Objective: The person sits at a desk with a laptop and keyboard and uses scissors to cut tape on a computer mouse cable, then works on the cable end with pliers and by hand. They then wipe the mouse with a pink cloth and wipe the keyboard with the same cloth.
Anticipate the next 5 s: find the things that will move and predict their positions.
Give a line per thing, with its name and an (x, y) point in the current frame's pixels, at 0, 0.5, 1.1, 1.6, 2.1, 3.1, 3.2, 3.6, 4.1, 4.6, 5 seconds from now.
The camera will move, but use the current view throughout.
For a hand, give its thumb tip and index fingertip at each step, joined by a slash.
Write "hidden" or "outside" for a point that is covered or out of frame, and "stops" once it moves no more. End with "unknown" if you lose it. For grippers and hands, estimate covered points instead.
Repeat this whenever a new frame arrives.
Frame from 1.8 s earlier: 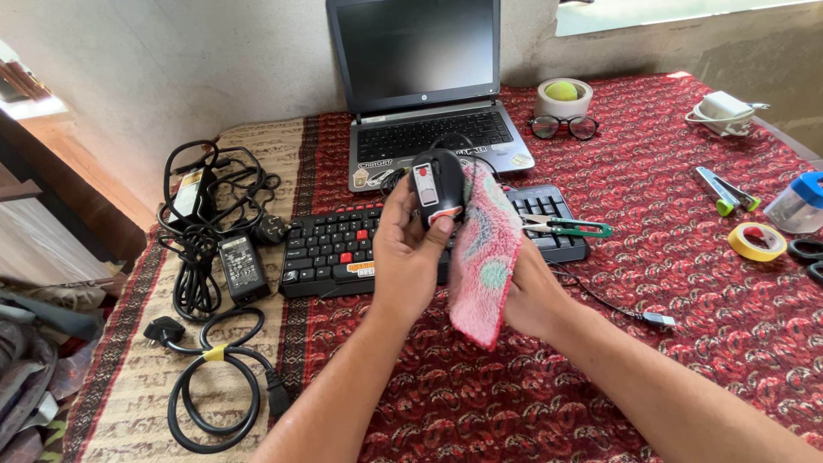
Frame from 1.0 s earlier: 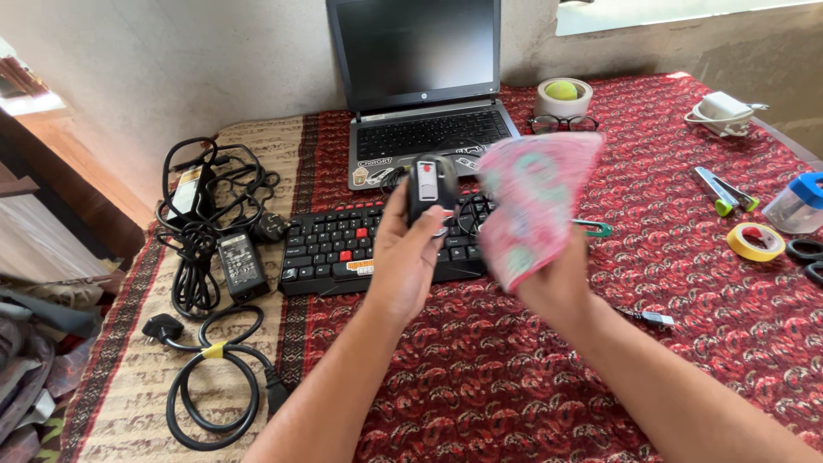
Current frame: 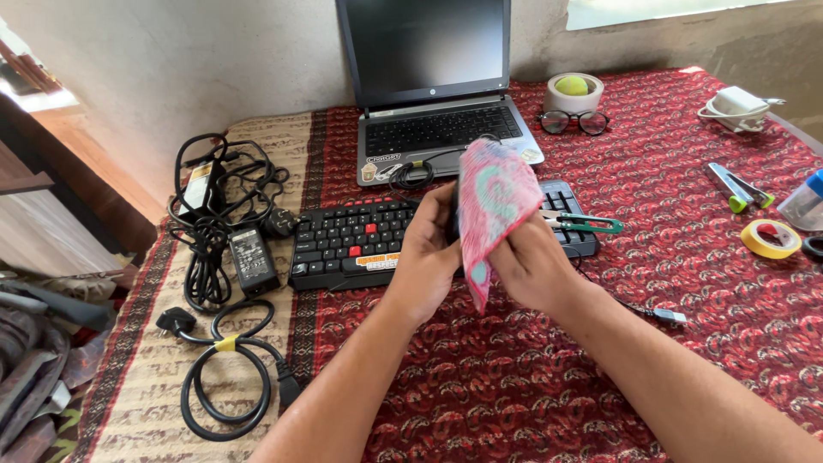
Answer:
black wired mouse with stickers: (454, 216) (426, 182) (536, 280) (543, 334) (540, 373) (540, 373) (540, 373) (538, 377) (552, 274) (703, 60) (719, 63)
pink patterned cloth: (492, 212) (494, 240) (695, 163) (670, 186) (692, 187) stops
left hand: (480, 232)/(467, 184) (424, 193)/(411, 173) (527, 302)/(521, 232) (541, 367)/(524, 295) (528, 294)/(515, 265) (525, 298)/(522, 287) (512, 279)/(513, 269) (509, 269)/(509, 261) (502, 258)/(501, 249) (509, 266)/(507, 237) (510, 267)/(511, 243)
right hand: (492, 238)/(485, 236) (508, 263)/(484, 262) (673, 171)/(681, 148) (655, 196)/(697, 159) (625, 169)/(636, 147) (543, 298)/(530, 288) (561, 344)/(520, 304) (572, 401)/(515, 337) (559, 314)/(552, 254) (676, 67)/(701, 77) (689, 80)/(712, 86)

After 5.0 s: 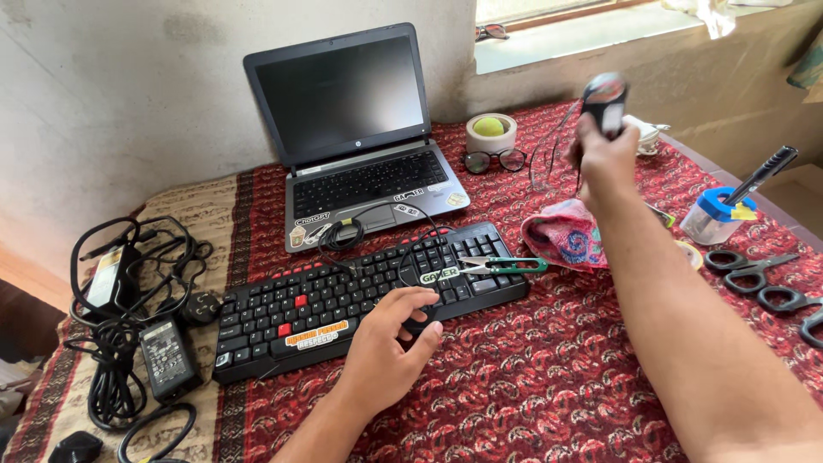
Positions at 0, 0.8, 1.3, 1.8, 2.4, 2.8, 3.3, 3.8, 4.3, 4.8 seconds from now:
black wired mouse with stickers: (603, 105) (553, 178) (576, 181) stops
black wired keyboard with red keys: (369, 300) (369, 300) (369, 300) (376, 294) (387, 295) (427, 329) (428, 337) stops
left hand: (438, 328)/(436, 301) (437, 327)/(438, 305) (428, 319)/(432, 302) (325, 277)/(308, 254) (301, 282)/(271, 271) (313, 294)/(301, 311) (389, 314)/(379, 282) (401, 306)/(383, 279) (401, 280)/(407, 272) (347, 246)/(351, 236)
right hand: (584, 118)/(605, 122) (514, 216)/(523, 177) (503, 194)/(507, 170) (427, 312)/(421, 223) (453, 266)/(465, 217) (495, 279)/(501, 246) (491, 252)/(465, 192) (489, 232)/(462, 184) (493, 210)/(478, 183) (496, 212)/(479, 175)

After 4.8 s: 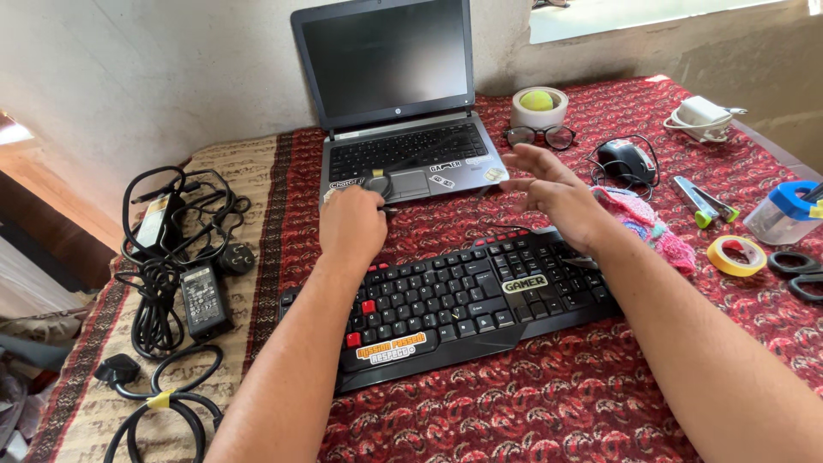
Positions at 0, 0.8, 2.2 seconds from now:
pink patterned cloth: (643, 224) (643, 224) (604, 168)
green-handled thread snips: (583, 262) hidden (665, 315)
left hand: (377, 211)/(381, 202) (489, 221)/(489, 205) (670, 326)/(660, 307)
right hand: (530, 188)/(516, 150) (511, 217)/(514, 212) (612, 127)/(618, 119)

